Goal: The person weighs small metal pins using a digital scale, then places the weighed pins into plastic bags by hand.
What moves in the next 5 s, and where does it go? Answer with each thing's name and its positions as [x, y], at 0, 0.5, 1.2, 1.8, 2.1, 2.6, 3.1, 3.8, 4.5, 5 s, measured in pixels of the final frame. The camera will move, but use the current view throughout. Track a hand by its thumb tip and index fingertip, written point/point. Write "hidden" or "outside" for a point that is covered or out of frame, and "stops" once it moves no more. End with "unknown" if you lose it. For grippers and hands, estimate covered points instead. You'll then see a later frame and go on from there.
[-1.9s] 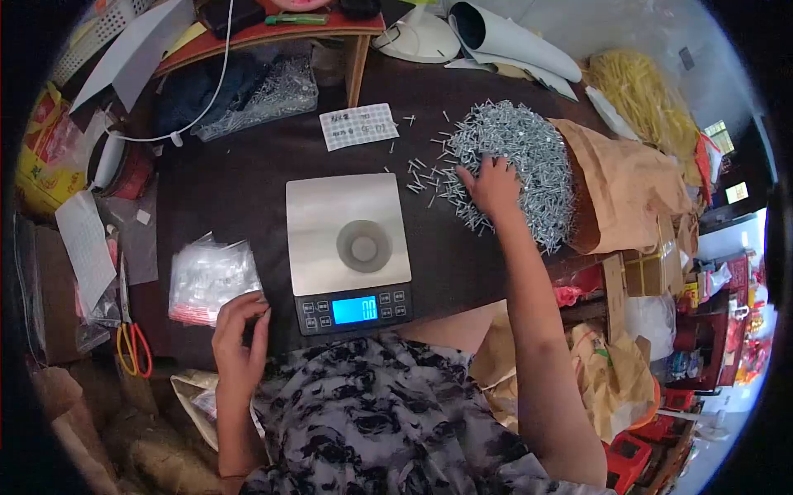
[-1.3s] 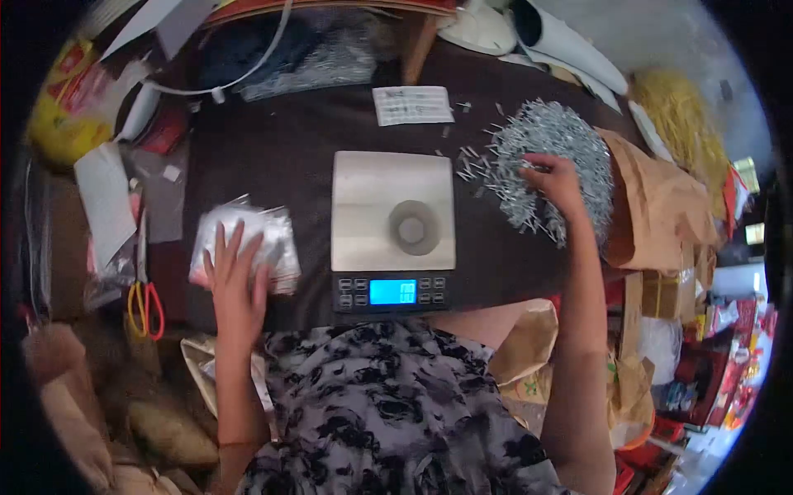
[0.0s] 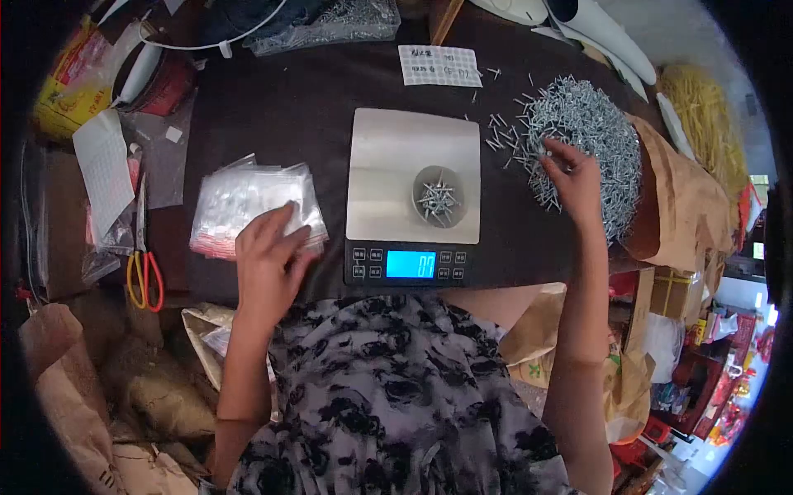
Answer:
small clear zip bag: hidden [310, 215] [277, 235] [449, 378] [434, 321] [369, 304] [348, 289] [396, 267] [404, 261] [409, 315]
handful of small metal pins: [436, 200] [436, 200] [436, 200] [436, 200] [436, 200] [436, 200] [436, 200] [435, 203] [397, 262] [402, 321]
left hand: [299, 252]/[300, 227] [288, 231]/[290, 216] [250, 249]/[252, 243] [425, 392]/[409, 385] [419, 369]/[405, 358] [374, 337]/[371, 332] [358, 320]/[351, 320] [391, 296]/[392, 286] [390, 286]/[397, 277] [412, 327]/[414, 313]
right hand: [542, 160]/[545, 143] [459, 208]/[459, 190] [501, 178]/[508, 165] [451, 378]/[462, 366] [460, 250]/[463, 241] [509, 191]/[509, 185] [512, 219]/[522, 202] [434, 241]/[452, 175] [442, 239]/[458, 178] [435, 326]/[440, 316]

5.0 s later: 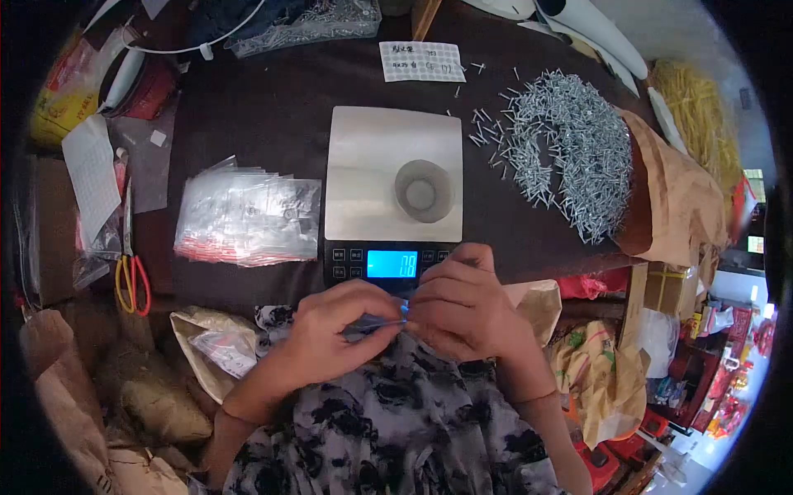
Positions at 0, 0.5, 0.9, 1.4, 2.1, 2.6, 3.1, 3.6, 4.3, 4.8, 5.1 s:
small clear zip bag: [387, 317] [408, 333] [506, 344] hidden hidden hidden hidden hidden hidden hidden hidden
small clear zip bag: hidden hidden hidden hidden hidden [297, 220] [289, 213] [297, 256] [387, 312] [406, 322] [314, 273]
handful of small metal pins: [378, 323] [404, 337] hidden hidden hidden hidden hidden hidden hidden hidden hidden
handful of small metal pins: hidden hidden hidden [527, 160] [482, 176] [412, 195] stops
left hand: [390, 329]/[392, 315] [395, 349]/[386, 340] [375, 333]/[365, 325] [370, 320]/[358, 315] [359, 311]/[348, 307] [290, 266]/[291, 255] [271, 252]/[278, 240] [271, 267]/[274, 259] [382, 327]/[384, 299] [378, 338]/[362, 337] [317, 296]/[288, 312]
right hand: [414, 328]/[419, 318] [436, 347]/[447, 341] [500, 315]/[512, 315] [517, 168]/[537, 152] [483, 190]/[489, 171] [535, 196]/[549, 179] [538, 176]/[540, 169] [527, 175]/[528, 168] [470, 195]/[464, 179] [421, 305]/[426, 302] [512, 192]/[523, 163]

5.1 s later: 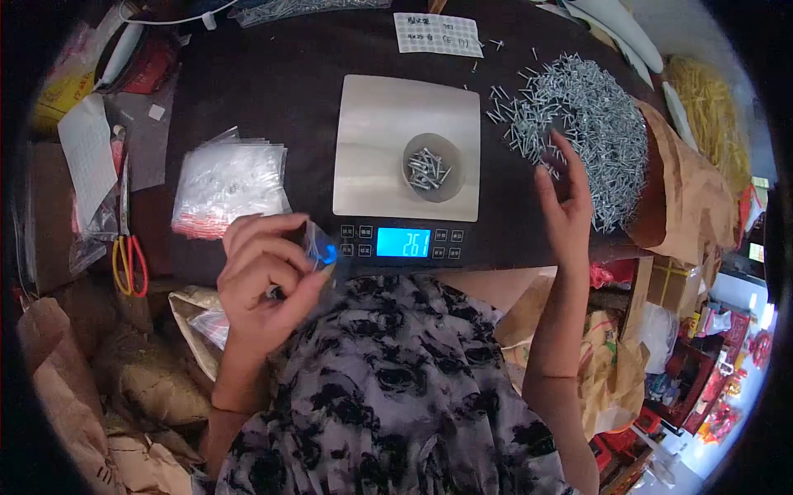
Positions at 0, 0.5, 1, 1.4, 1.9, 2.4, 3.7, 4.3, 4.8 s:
small translucent plastic cup: [432, 167] [429, 187] [454, 237] [451, 177] stops
small clear zip bag: [321, 251] [389, 252] [399, 247] [417, 274] [408, 296] [446, 289] hidden hidden hidden
handful of small metal pins: [426, 170] [428, 184] [421, 233] [415, 277] [399, 303] [442, 293] hidden hidden hidden
handful of small metal pins: hidden hidden hidden hidden hidden hidden [559, 144] [444, 179] [444, 179]
left hand: [324, 276]/[292, 294] [388, 294]/[391, 279] [391, 292]/[401, 278] [380, 301]/[388, 292] [408, 316]/[408, 306] [388, 297]/[397, 283] [294, 240]/[292, 221] [271, 250]/[270, 230] [278, 229]/[283, 217]
right hand: [533, 173]/[545, 143] [428, 228]/[443, 157] [450, 261]/[441, 200] [441, 278]/[447, 235] [426, 317]/[442, 303] [486, 304]/[503, 306] [551, 146]/[553, 134] [487, 167]/[483, 151] [550, 162]/[535, 147]

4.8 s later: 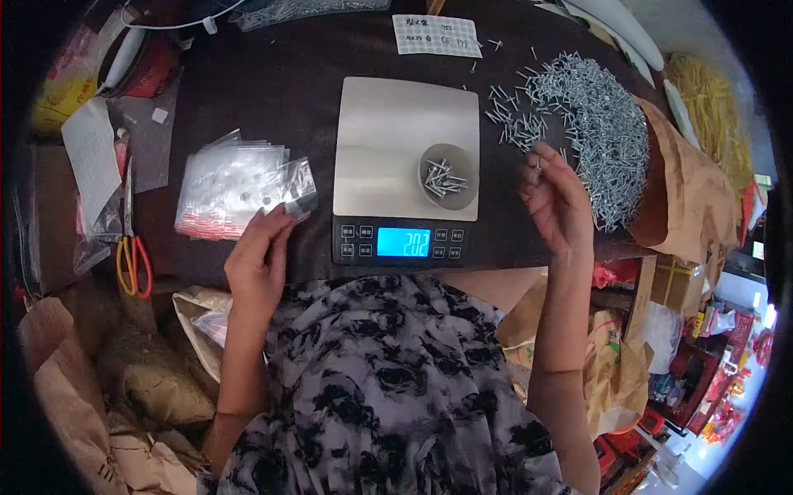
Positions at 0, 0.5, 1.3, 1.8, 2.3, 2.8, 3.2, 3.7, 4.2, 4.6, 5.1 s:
small translucent plastic cup: [447, 177] [447, 177] [447, 177] [447, 177] [447, 177] [447, 177] [447, 177] [444, 176] [451, 259] [433, 189] [427, 191]
small clear zip bag: [295, 188] [310, 240] [444, 353] [384, 291] [383, 276] [356, 274] [338, 249] [361, 248] [404, 248] [405, 244] [412, 295]
handful of small metal pins: [442, 178] [442, 178] [442, 178] [442, 178] [442, 178] [442, 178] [442, 178] [440, 176] [421, 210] [400, 246] [400, 301]
left hand: [279, 230]/[285, 217] [295, 246]/[293, 245] [415, 359]/[399, 350] [369, 332]/[347, 324] [380, 319]/[374, 304] [360, 301]/[354, 296] [341, 285]/[333, 277] [357, 282]/[354, 274] [400, 279]/[408, 269] [386, 274]/[395, 258] [411, 316]/[413, 300]
right hand: [549, 161]/[533, 146] [511, 162]/[496, 149] [443, 339]/[445, 330] [547, 168]/[556, 159] [543, 163]/[553, 134] [469, 209]/[486, 138] [457, 228]/[485, 133] [442, 223]/[465, 146] [451, 271]/[421, 219] [436, 245]/[445, 189] [429, 307]/[440, 298]

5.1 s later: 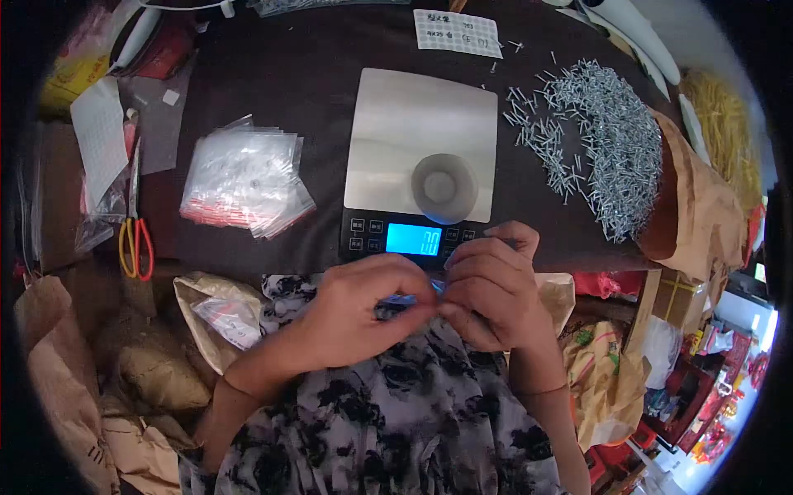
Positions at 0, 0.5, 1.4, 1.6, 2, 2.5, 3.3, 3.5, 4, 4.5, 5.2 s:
small translucent plastic cup: [445, 188] [445, 188] [445, 188] [445, 188] [445, 188] [445, 188] [445, 188] [445, 188] [445, 188] [445, 188] [461, 229]
small clear zip bag: [421, 295] [499, 284] hidden hidden hidden hidden hidden hidden hidden hidden hidden
small clear zip bag: hidden hidden hidden hidden hidden [291, 198] [305, 178] [286, 203] [384, 310] [364, 265] [406, 246]
handful of small metal pins: [409, 299] [495, 286] hidden hidden hidden hidden hidden hidden hidden hidden hidden
handful of small metal pins: hidden hidden [546, 154] [555, 156] [515, 161] [432, 186] [432, 186] [432, 186] [432, 186] [432, 186] [464, 218]
left hand: [418, 316]/[421, 300] [375, 293]/[357, 283] [366, 276]/[354, 268] [362, 275]/[350, 267] [360, 272]/[350, 262] [292, 239]/[293, 223] [296, 218]/[304, 202] [278, 219]/[288, 199] [383, 327]/[367, 307] [361, 308]/[327, 303] [401, 290]/[405, 278]
right hand: [437, 308]/[450, 299] [530, 286]/[541, 297] [537, 158]/[554, 142] [552, 163]/[558, 148] [512, 172]/[513, 149] [545, 159]/[539, 143] [486, 181]/[479, 175] [463, 195]/[463, 181] [392, 304]/[391, 293] [518, 162]/[524, 144] [455, 262]/[455, 184]

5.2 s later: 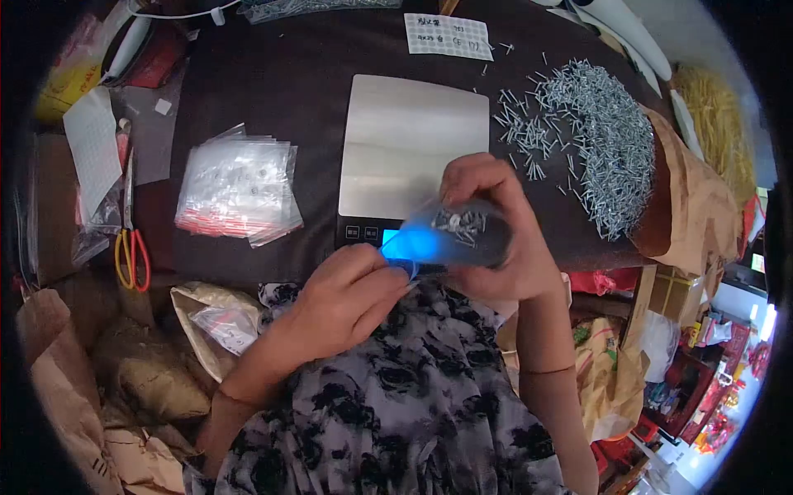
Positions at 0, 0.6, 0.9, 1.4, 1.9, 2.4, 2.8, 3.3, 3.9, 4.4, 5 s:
small translucent plastic cup: [456, 235] [457, 179] stops
small clear zip bag: [401, 252] [406, 258] [427, 303] [417, 298] [488, 305] hidden hidden hidden hidden hidden hidden
handful of small metal pins: [458, 225] [405, 259] [423, 306] [459, 308] [484, 308] hidden hidden hidden hidden hidden hidden
handful of small metal pins: hidden hidden hidden hidden hidden hidden hidden [546, 117] [567, 131] [442, 184] [442, 184]
left hand: [398, 297]/[401, 284] [381, 286]/[386, 274] [397, 322]/[411, 312] [411, 313]/[414, 306] [362, 273]/[372, 254] [278, 217]/[279, 185] [294, 216]/[277, 168] [293, 219]/[275, 170] [289, 227]/[270, 182] [290, 240]/[281, 200] [268, 224]/[266, 205]
right hand: [450, 268]/[449, 191] [449, 223]/[470, 159] [456, 302]/[462, 291] [433, 316]/[445, 301] [513, 302]/[528, 306] [551, 204]/[552, 195] [545, 101]/[556, 86] [538, 122]/[548, 105] [561, 144]/[561, 125] [488, 176]/[487, 157] [524, 209]/[526, 198]

